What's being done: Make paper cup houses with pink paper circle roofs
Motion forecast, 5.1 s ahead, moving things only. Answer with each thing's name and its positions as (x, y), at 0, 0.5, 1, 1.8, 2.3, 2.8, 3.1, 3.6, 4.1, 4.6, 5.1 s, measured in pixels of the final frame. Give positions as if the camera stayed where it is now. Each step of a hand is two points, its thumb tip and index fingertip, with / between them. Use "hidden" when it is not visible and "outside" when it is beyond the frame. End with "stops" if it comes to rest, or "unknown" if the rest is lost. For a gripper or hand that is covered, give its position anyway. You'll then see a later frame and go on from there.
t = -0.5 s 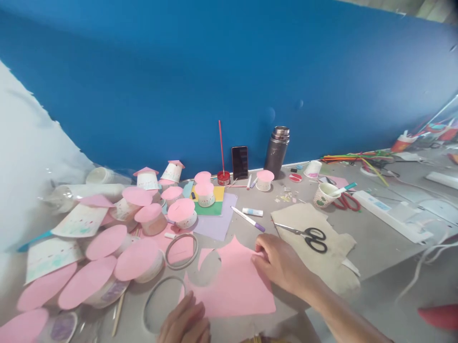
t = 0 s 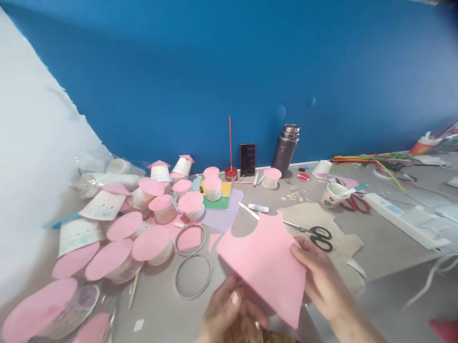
pink paper sheet: (268, 264) (245, 275) (225, 285) (227, 292) (223, 289) (224, 287) (224, 286) (222, 289) (216, 293) (212, 294) (208, 298)
black-handled scissors: (311, 232) (311, 232) (311, 233) (282, 281) (282, 288) (274, 292) (273, 291) (273, 294) (274, 299) (271, 301) (271, 304)
right hand: (288, 246)/(287, 250) (287, 253)/(290, 253) (321, 238)/(317, 233) (294, 301)/(282, 307) (301, 313)/(281, 321) (284, 311)/(277, 325) (283, 309)/(279, 324) (281, 315)/(279, 327) (279, 320)/(275, 330) (274, 323)/(278, 334) (276, 326)/(277, 338)

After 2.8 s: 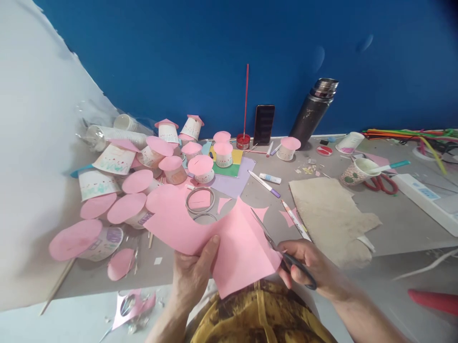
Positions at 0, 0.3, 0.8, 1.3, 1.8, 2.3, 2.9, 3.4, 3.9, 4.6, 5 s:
pink paper sheet: (233, 243) (232, 243) (230, 244) (225, 246) (221, 247) (218, 249) (215, 251) (213, 252) (214, 253) (214, 259) (212, 262)
black-handled scissors: (281, 253) (280, 252) (279, 255) (278, 259) (275, 260) (273, 262) (273, 265) (273, 267) (272, 267) (271, 269) (272, 271)
left hand: (220, 234)/(214, 237) (219, 233)/(214, 230) (218, 234)/(217, 231) (213, 236)/(215, 231) (211, 237)/(213, 234) (212, 238)/(215, 230) (210, 237)/(212, 233) (211, 239)/(212, 228) (212, 239)/(216, 235) (213, 247)/(213, 238) (212, 243)/(216, 240)
right hand: (292, 271)/(279, 278) (291, 269)/(281, 277) (287, 273)/(280, 279) (283, 275)/(276, 281) (277, 277)/(278, 284) (279, 280)/(277, 286) (277, 283)/(278, 291) (278, 285)/(280, 293) (279, 286)/(279, 293) (277, 288)/(280, 296) (280, 289)/(285, 296)

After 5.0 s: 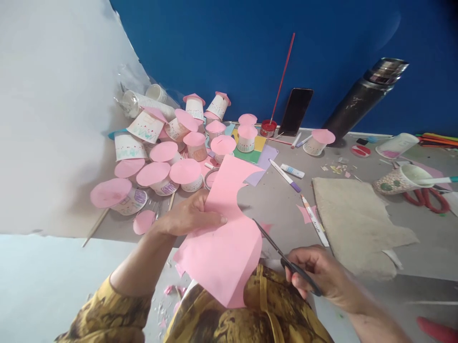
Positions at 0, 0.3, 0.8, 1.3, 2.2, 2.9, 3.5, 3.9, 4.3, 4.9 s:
pink paper sheet: (226, 237) (236, 239) (253, 212) (241, 195) (254, 199) (256, 198) (255, 199) (253, 200) stops
black-handled scissors: (285, 259) (292, 220) (311, 196) (299, 237) (289, 241) (289, 244) (287, 246) (288, 249) stops
left hand: (228, 220)/(231, 219) (244, 222)/(244, 223) (284, 281)/(279, 238) (249, 204)/(246, 197) (260, 209)/(256, 199) (261, 211)/(263, 205) (260, 211)/(264, 228) (254, 211)/(256, 233) (254, 214)/(253, 238) (258, 215)/(257, 242)
right hand: (290, 277)/(291, 285) (277, 251)/(272, 230) (282, 205)/(286, 200) (298, 246)/(279, 249) (291, 257)/(278, 265) (290, 258)/(280, 269) (287, 264)/(281, 272) (288, 264)/(282, 275) (288, 267)/(282, 276) (290, 267)/(280, 278)

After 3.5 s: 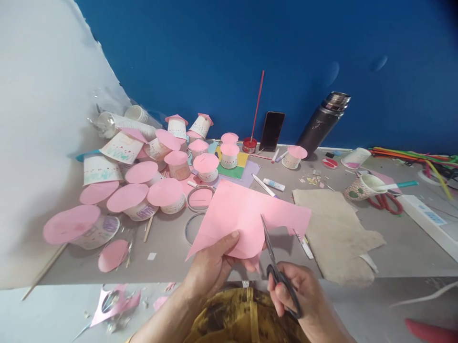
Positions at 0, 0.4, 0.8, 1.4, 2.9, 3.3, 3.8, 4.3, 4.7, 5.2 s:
pink paper sheet: (238, 217) (237, 218) (237, 218) (236, 221) (233, 224) (234, 230) (235, 233) (235, 235) (234, 239) (233, 244)
black-handled scissors: (274, 265) (275, 268) (275, 270) (276, 271) (274, 277) (274, 275) (274, 274) (274, 275) (274, 276) (274, 279)
left hand: (244, 230)/(249, 248) (239, 231)/(242, 254) (238, 234)/(239, 260) (242, 234)/(242, 265) (229, 237)/(231, 267) (232, 242)/(231, 278) (232, 243)/(226, 279) (231, 244)/(226, 279) unknown
right hand: (273, 285)/(270, 296) (274, 286)/(271, 299) (275, 288)/(272, 300) (277, 289)/(269, 303) (274, 299)/(272, 311) (274, 295)/(272, 307) (276, 296)/(273, 309) (275, 295)/(275, 308) (273, 296)/(274, 308) (274, 302)/(277, 313)

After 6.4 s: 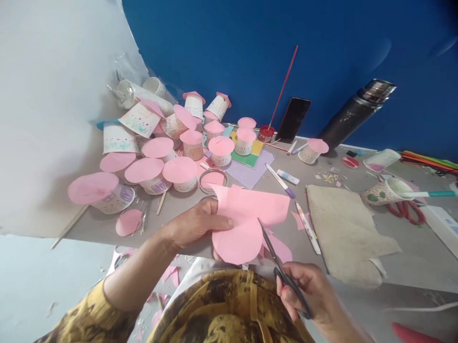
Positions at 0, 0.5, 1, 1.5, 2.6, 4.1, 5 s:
pink paper sheet: (244, 225) (245, 230) (245, 232) (244, 234) (254, 221) (254, 228) (251, 229)
black-handled scissors: (280, 266) (279, 267) (279, 267) (280, 270) (278, 255) (282, 260) (282, 261)
left hand: (236, 227)/(241, 231) (238, 234)/(244, 235) (241, 237)/(244, 238) (239, 236)/(241, 237) (246, 247)/(251, 240) (259, 231)/(253, 250) (256, 232)/(248, 252)
right hand: (280, 290)/(278, 299) (278, 288)/(278, 301) (278, 289)/(276, 300) (279, 295)/(281, 305) (279, 270)/(276, 287) (282, 280)/(276, 293) (283, 280)/(281, 291)

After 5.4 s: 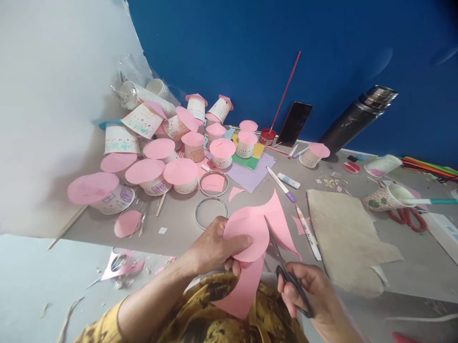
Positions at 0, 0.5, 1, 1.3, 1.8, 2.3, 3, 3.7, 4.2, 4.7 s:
pink paper sheet: (250, 235) (248, 235) (248, 237) (246, 238) (253, 229) (257, 225) (264, 231) (263, 236) (257, 237) (253, 236)
black-handled scissors: (283, 265) (283, 266) (282, 266) (281, 268) (286, 263) (292, 262) (298, 263) (298, 266) (297, 271) (296, 274)
left hand: (255, 240)/(245, 262) (253, 242)/(244, 259) (253, 244)/(242, 261) (251, 245)/(239, 261) (254, 233)/(245, 252) (260, 224)/(257, 251) (271, 230)/(267, 256) (269, 235)/(264, 258) (263, 238)/(260, 256) (258, 239)/(249, 257)
right hand: (282, 285)/(277, 294) (284, 285)/(283, 296) (280, 285)/(278, 295) (282, 286)/(276, 297) (288, 282)/(280, 292) (294, 282)/(284, 293) (306, 285)/(286, 291) (304, 291)/(284, 295) (298, 290)/(288, 302) (297, 293)/(293, 306)

